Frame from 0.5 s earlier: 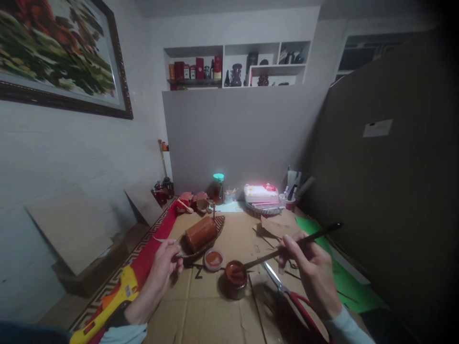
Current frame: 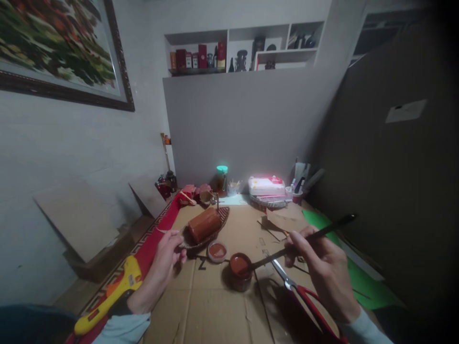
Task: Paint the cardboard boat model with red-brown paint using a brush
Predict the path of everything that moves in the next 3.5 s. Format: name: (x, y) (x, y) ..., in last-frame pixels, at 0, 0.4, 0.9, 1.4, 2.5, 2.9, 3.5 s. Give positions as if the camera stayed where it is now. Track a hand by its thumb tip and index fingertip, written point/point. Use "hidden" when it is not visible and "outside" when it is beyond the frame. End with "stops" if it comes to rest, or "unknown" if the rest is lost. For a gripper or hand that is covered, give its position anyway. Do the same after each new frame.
long dark paintbrush: (296, 246) (299, 242) (313, 243) (323, 251) (317, 247) (325, 260) (329, 259)
left hand: (187, 235)/(180, 233) (187, 236)/(181, 234) (186, 236)/(174, 234) (186, 239)/(175, 238) (187, 244)/(177, 243) (187, 245)/(179, 244) (187, 246)/(181, 244)
right hand: (292, 232)/(293, 246) (297, 230)/(297, 242) (302, 234)/(302, 247) (305, 243)/(303, 253) (299, 239)/(299, 251) (306, 251)/(303, 264) (311, 246)/(309, 259)

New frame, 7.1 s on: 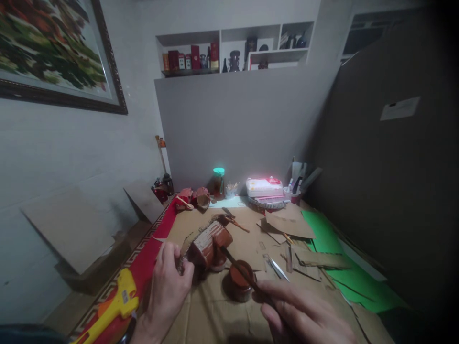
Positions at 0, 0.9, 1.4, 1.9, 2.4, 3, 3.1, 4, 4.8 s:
long dark paintbrush: hidden (271, 289) (276, 286) (299, 283) (320, 282) (315, 264) (310, 262) (333, 257) (288, 282)

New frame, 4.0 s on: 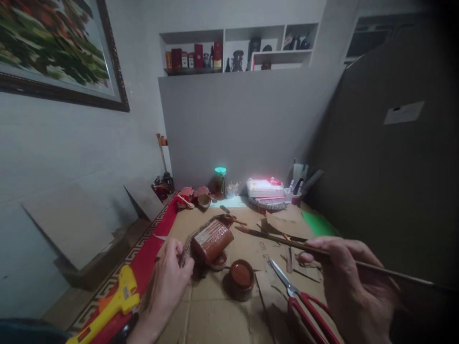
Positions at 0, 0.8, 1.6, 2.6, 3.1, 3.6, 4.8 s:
long dark paintbrush: (336, 258) (290, 282) (273, 291) (274, 294) (282, 283) (268, 295) (314, 256)
right hand: (330, 244)/(318, 250) (272, 272)/(263, 268) (267, 295)/(254, 288) (263, 292)/(263, 293) (276, 282)/(276, 287) (260, 300)/(261, 297) (290, 250)/(293, 263)

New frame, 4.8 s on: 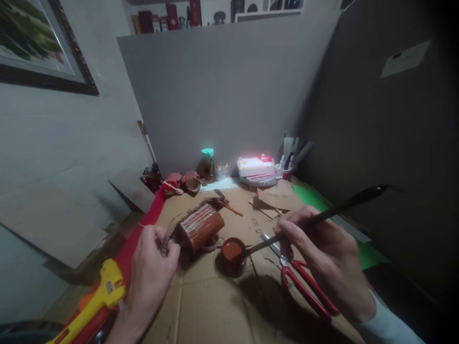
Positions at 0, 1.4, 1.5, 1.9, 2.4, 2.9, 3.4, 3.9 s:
long dark paintbrush: (308, 224) (298, 239) (294, 239) (306, 234) (272, 274) (298, 255) (270, 274) (287, 257)
right hand: (282, 220)/(286, 234) (290, 231)/(282, 236) (284, 230)/(278, 236) (286, 224)/(279, 227) (267, 268)/(262, 266) (275, 245)/(269, 244) (270, 278)/(259, 272) (271, 251)/(263, 250)

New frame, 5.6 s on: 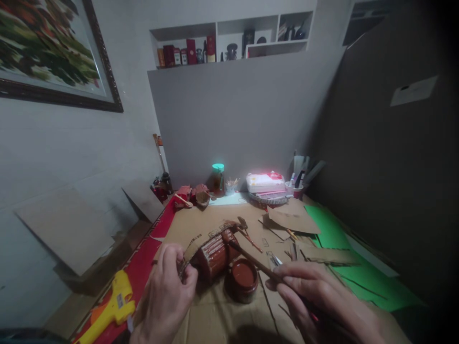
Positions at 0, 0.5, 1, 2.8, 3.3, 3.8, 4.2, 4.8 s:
red-brown cardboard boat model: (215, 253) (212, 248) (203, 235) (210, 237) (216, 243) (219, 245) stops
long dark paintbrush: (298, 295) (319, 293) (329, 258) (329, 248) (312, 271) (304, 279) (302, 288) (283, 294)
left hand: (182, 261)/(184, 260) (181, 258)/(180, 256) (179, 251)/(171, 252) (189, 255)/(177, 254) (191, 261)/(184, 258) (188, 262)/(185, 259) stops
right hand: (279, 284)/(282, 292) (296, 283)/(289, 284) (309, 257)/(304, 267) (320, 236)/(313, 246) (294, 260)/(291, 269) (274, 269)/(269, 272) (280, 279)/(275, 290) (270, 291)/(264, 296)

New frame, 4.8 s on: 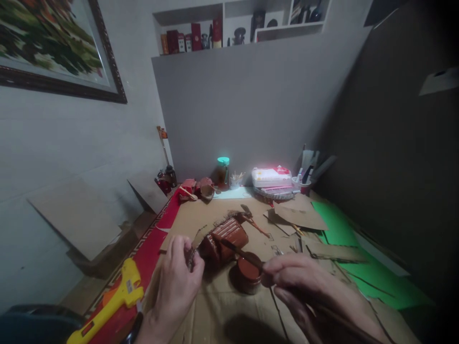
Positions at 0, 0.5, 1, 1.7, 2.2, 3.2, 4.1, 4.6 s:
red-brown cardboard boat model: (224, 240) (222, 242) (221, 241) (221, 242) (220, 240) (214, 235) (207, 226) (212, 230)
long dark paintbrush: (294, 290) (309, 281) (298, 286) (325, 277) (312, 276) (338, 248) (349, 237) (358, 232)
left hand: (192, 252)/(190, 250) (191, 252)/(191, 250) (190, 251)/(191, 249) (189, 251)/(189, 248) (189, 250)/(185, 247) (184, 246)/(179, 242) (189, 241)/(174, 240) (192, 245)/(178, 243)
right hand: (280, 286)/(275, 290) (289, 274)/(281, 279) (273, 275)/(276, 274) (288, 255)/(289, 266) (297, 266)/(292, 266) (313, 242)/(313, 249) (301, 242)/(308, 250) (319, 226)/(324, 238)

